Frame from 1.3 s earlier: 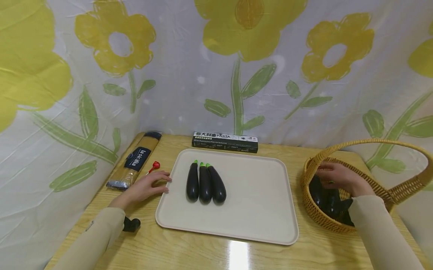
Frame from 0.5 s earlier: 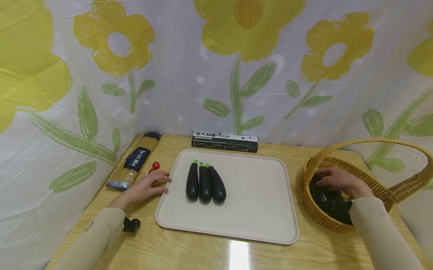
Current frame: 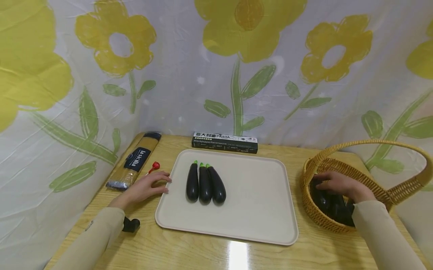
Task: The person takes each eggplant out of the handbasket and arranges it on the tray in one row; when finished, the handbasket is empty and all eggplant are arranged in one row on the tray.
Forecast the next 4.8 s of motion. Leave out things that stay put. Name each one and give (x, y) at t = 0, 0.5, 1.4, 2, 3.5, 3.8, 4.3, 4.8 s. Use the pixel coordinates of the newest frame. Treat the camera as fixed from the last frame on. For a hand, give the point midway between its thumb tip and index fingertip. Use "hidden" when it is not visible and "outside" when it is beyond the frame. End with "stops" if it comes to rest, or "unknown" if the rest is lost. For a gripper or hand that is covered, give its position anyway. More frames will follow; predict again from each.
dark purple eggplant with green stem: (323, 197) (324, 196) (330, 187) (327, 207) (240, 187) (234, 186) stops
right hand: (306, 183) (304, 182) (315, 176) (310, 195) (229, 179) (225, 179) (224, 181) (224, 182)

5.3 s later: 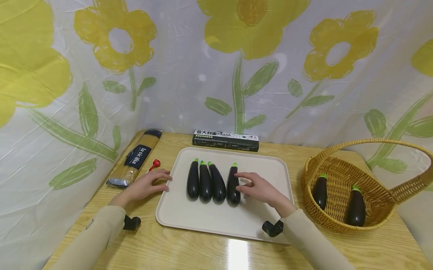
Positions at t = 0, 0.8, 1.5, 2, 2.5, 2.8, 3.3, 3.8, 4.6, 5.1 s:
dark purple eggplant with green stem: (320, 192) (320, 192) (320, 192) (322, 193) (319, 192) (324, 192) (326, 189) (327, 189) (333, 186) (338, 182)
right hand: (230, 181) (306, 183) (329, 163) (313, 177) (310, 177) (314, 175) (314, 177) (316, 177) (321, 177) (324, 175)

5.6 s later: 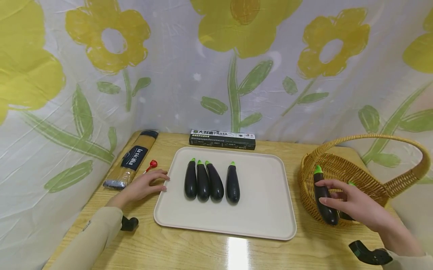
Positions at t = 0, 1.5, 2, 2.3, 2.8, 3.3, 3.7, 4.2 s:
dark purple eggplant with green stem: (325, 197) (265, 186) (255, 184) (249, 183) (246, 182) stops
right hand: (311, 189) (254, 182) (243, 180) (238, 180) (237, 179) (240, 183) stops

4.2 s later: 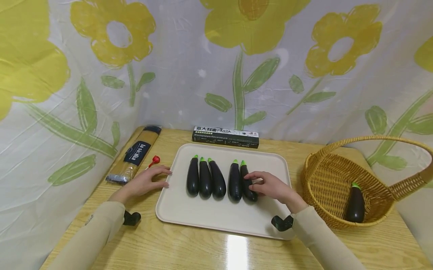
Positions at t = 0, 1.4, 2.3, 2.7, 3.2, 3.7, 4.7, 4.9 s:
dark purple eggplant with green stem: (354, 204) (354, 204) (354, 204) (354, 204) (351, 203) (347, 202) (339, 192) (338, 191)
right hand: (241, 183) (248, 182) (336, 172) (349, 170) (336, 175) (330, 181) (326, 177) (323, 180)

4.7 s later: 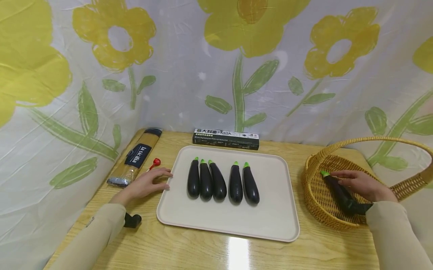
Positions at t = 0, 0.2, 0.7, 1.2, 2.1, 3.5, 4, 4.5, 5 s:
dark purple eggplant with green stem: (339, 193) (339, 192) (338, 190) (339, 187) (323, 205) (268, 186) (265, 185) (258, 186) (257, 186)
right hand: (326, 178) (323, 181) (324, 182) (326, 177) (312, 195) (258, 183) (256, 181) (251, 181) (250, 181)

